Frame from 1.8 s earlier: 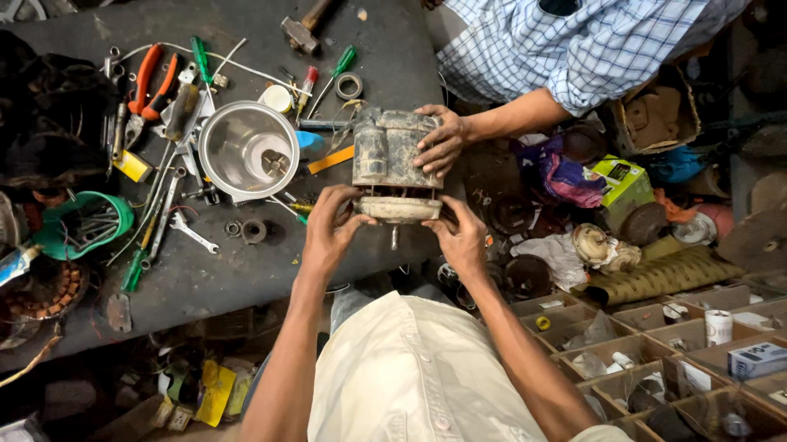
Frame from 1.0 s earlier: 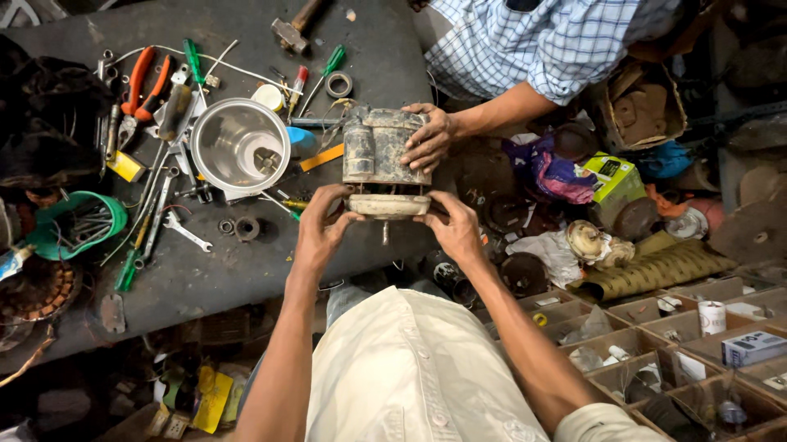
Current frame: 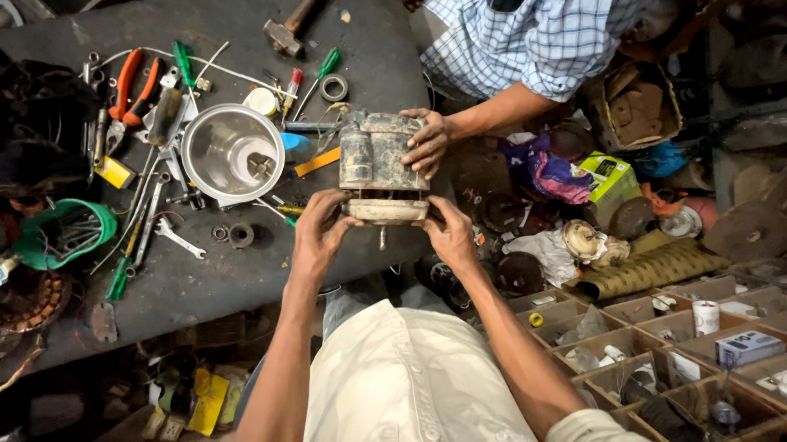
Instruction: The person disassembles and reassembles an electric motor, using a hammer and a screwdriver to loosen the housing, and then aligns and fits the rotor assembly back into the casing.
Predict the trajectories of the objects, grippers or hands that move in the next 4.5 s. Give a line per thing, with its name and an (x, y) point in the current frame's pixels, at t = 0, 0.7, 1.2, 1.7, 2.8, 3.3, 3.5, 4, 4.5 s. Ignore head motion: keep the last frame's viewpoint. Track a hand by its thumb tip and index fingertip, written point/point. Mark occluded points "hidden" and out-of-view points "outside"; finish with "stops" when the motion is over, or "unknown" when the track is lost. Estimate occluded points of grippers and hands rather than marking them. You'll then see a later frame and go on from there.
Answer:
cream motor end cover with shaft: (386, 211) (388, 208) (389, 209) (387, 215) (383, 209) (381, 210) (379, 204) (373, 206) (371, 208)
left hand: (356, 220)/(345, 198) (358, 218)/(348, 193) (355, 217)/(353, 194) (354, 222)/(351, 196) (341, 215)/(337, 185) (342, 219)/(338, 186) (339, 214)/(338, 190) stops

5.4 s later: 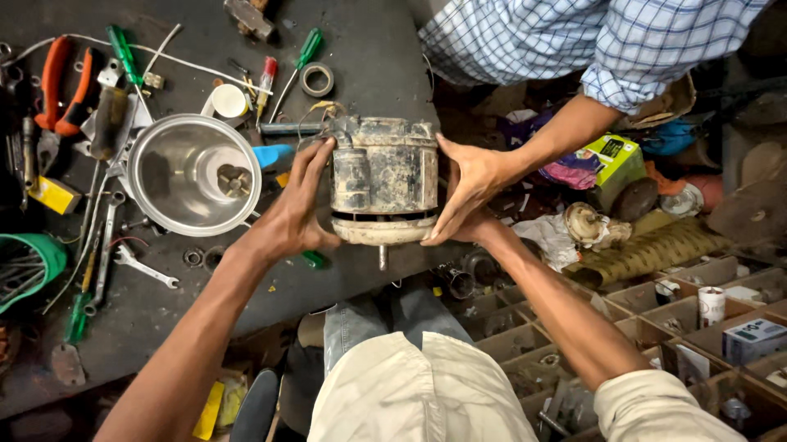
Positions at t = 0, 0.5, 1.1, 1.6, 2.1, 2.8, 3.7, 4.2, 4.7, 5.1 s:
cream motor end cover with shaft: (384, 231) (385, 232) (383, 239) (394, 238) (390, 195) (378, 214) (357, 216) stops
worn grey electric motor housing: (385, 167) (385, 168) (386, 177) (397, 171) (391, 140) (364, 160) stops
left hand: (337, 247)/(331, 139) (344, 249)/(332, 139) (351, 248)/(333, 145) (355, 245)/(342, 134) (366, 230)/(347, 157) (359, 230)/(348, 204) (326, 242)/(309, 227) (131, 295)/(124, 281) (101, 93)/(89, 90) (202, 21)/outside
right hand: (428, 242)/(430, 187) (450, 172)/(418, 189) (433, 209)/(418, 194) (442, 203)/(431, 180) (423, 210)/(435, 179) (438, 270)/(444, 269) (340, 252)/(347, 243) (294, 315)/(280, 304) (377, 150)/(346, 176) (375, 173)/(334, 200)

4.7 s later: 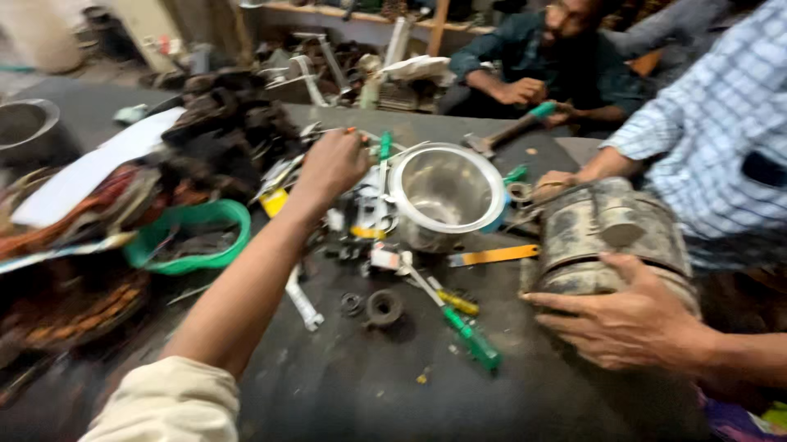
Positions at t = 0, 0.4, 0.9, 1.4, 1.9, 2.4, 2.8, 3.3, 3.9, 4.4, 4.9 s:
cream motor end cover with shaft: (603, 286) (603, 286) (603, 286) (603, 286) (603, 286) (603, 286) (623, 302) (621, 297) (620, 279) (618, 292) (618, 293)
worn grey electric motor housing: (611, 227) (611, 227) (611, 227) (611, 227) (611, 227) (611, 227) (631, 241) (627, 240) (632, 224) (629, 234) (633, 233)
hammer with green grip: (507, 131) (507, 131) (493, 150) (523, 79) outside outside (747, 417) (729, 386) (749, 375) (697, 437) (667, 423)
left hand: (365, 148)/(354, 147) (464, 134)/(464, 119) (450, 193)/(466, 192) (440, 114)/(479, 124) (576, 440)/outside (600, 313)/(605, 196) (562, 315)/(594, 188) (569, 315)/(602, 198) (562, 305)/(597, 197) (572, 303)/(595, 201) (570, 306)/(600, 205)
right hand: (605, 254)/(542, 286) (609, 269)/(529, 300) (590, 285)/(516, 299) (665, 418)/(627, 368) (731, 419)/outside outside (760, 418)/(718, 395) (726, 394)/(695, 370) (733, 391)/(733, 357) (702, 437)/(662, 417) (688, 414)/(632, 403)

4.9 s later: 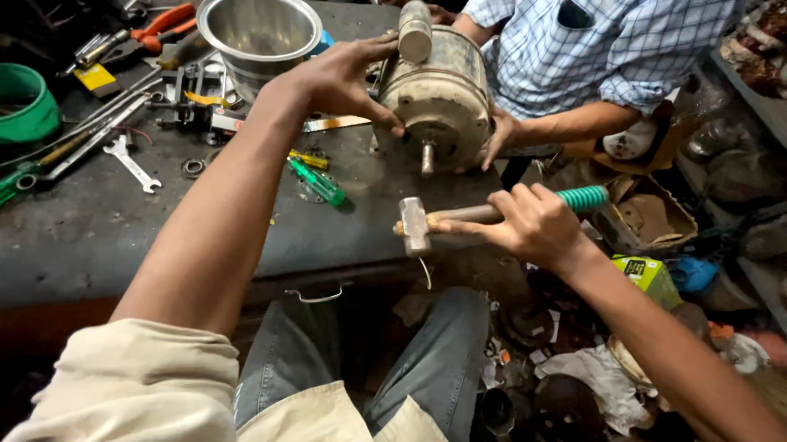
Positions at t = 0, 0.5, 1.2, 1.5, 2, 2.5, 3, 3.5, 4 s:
cream motor end cover with shaft: (433, 120) (433, 127) (440, 121) (440, 116) (440, 111) (438, 110) (437, 97) (442, 94) (426, 91)
worn grey electric motor housing: (434, 59) (436, 69) (440, 64) (439, 62) (441, 57) (439, 53) (436, 41) (436, 33) (416, 32)
hammer with green grip: (473, 216) (491, 205) (505, 157) (500, 175) (501, 164) (498, 178) (511, 172) (522, 175) (534, 183)
left hand: (392, 138)/(407, 40) (395, 139)/(411, 49) (396, 149)/(401, 41) (397, 146)/(403, 37) (396, 138)/(401, 31) (396, 133)/(399, 29) (398, 122)/(398, 24) (407, 100)/(389, 29) (395, 96)/(375, 33)
right hand: (491, 207)/(444, 205) (502, 211)/(460, 203) (517, 167)/(473, 156) (512, 172)/(471, 164) (512, 172)/(479, 154) (503, 165)/(470, 153) (505, 186)/(523, 156) (512, 190)/(535, 160) (529, 187)/(541, 157)

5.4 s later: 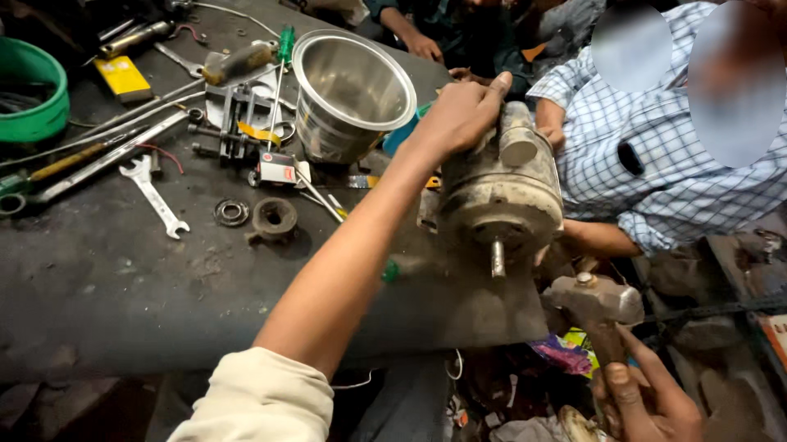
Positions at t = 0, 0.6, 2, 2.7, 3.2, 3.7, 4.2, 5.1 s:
cream motor end cover with shaft: (500, 217) (482, 214) (480, 212) (478, 208) (481, 213) (488, 213) (485, 220) (493, 218)
worn grey electric motor housing: (504, 160) (484, 155) (489, 161) (486, 154) (495, 160) (505, 160) (502, 169) (509, 168)
hammer with green grip: (606, 341) (590, 344) (549, 284) (545, 289) (542, 296) (559, 320) (546, 305) (554, 289)
left hand: (504, 76)/(489, 109) (484, 72)/(468, 88) (445, 110)/(439, 106) (435, 128)/(435, 122) (443, 123)/(442, 118) (441, 238)/(467, 142) (440, 240)/(470, 150) (445, 242)/(473, 154)
right hand: (618, 368)/(620, 339) (593, 371)/(601, 333) (554, 291)/(520, 271) (545, 289)/(522, 272) (544, 305)/(516, 276) (557, 326)/(544, 305) (538, 315)/(540, 297) (562, 298)/(538, 284)

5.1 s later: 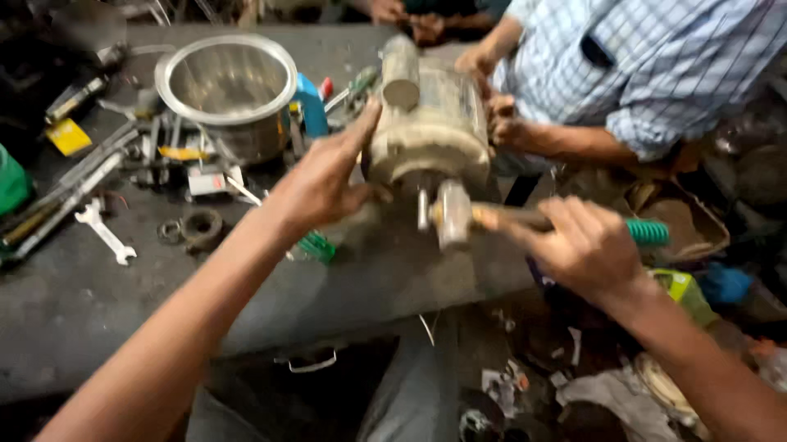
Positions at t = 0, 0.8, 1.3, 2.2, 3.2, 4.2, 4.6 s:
cream motor end cover with shaft: (427, 160) (422, 166) (425, 171) (427, 168) (439, 168) (431, 203) (452, 156)
worn grey electric motor housing: (427, 98) (420, 108) (427, 112) (430, 108) (439, 110) (432, 141) (436, 105)
hammer with green grip: (516, 220) (501, 285) (500, 252) (520, 239) (519, 229) (508, 294) (488, 221)
left hand: (386, 199)/(377, 96) (372, 199)/(388, 83) (372, 198)/(398, 93) (376, 201)/(400, 93) (380, 189)/(388, 94) (377, 225)/(400, 88) (405, 194)/(409, 54)
right hand: (533, 228)/(491, 219) (502, 284)/(466, 296) (493, 248)/(462, 254) (518, 258)/(531, 240) (498, 261)/(507, 238) (483, 276)/(501, 263) (455, 208)/(459, 229)

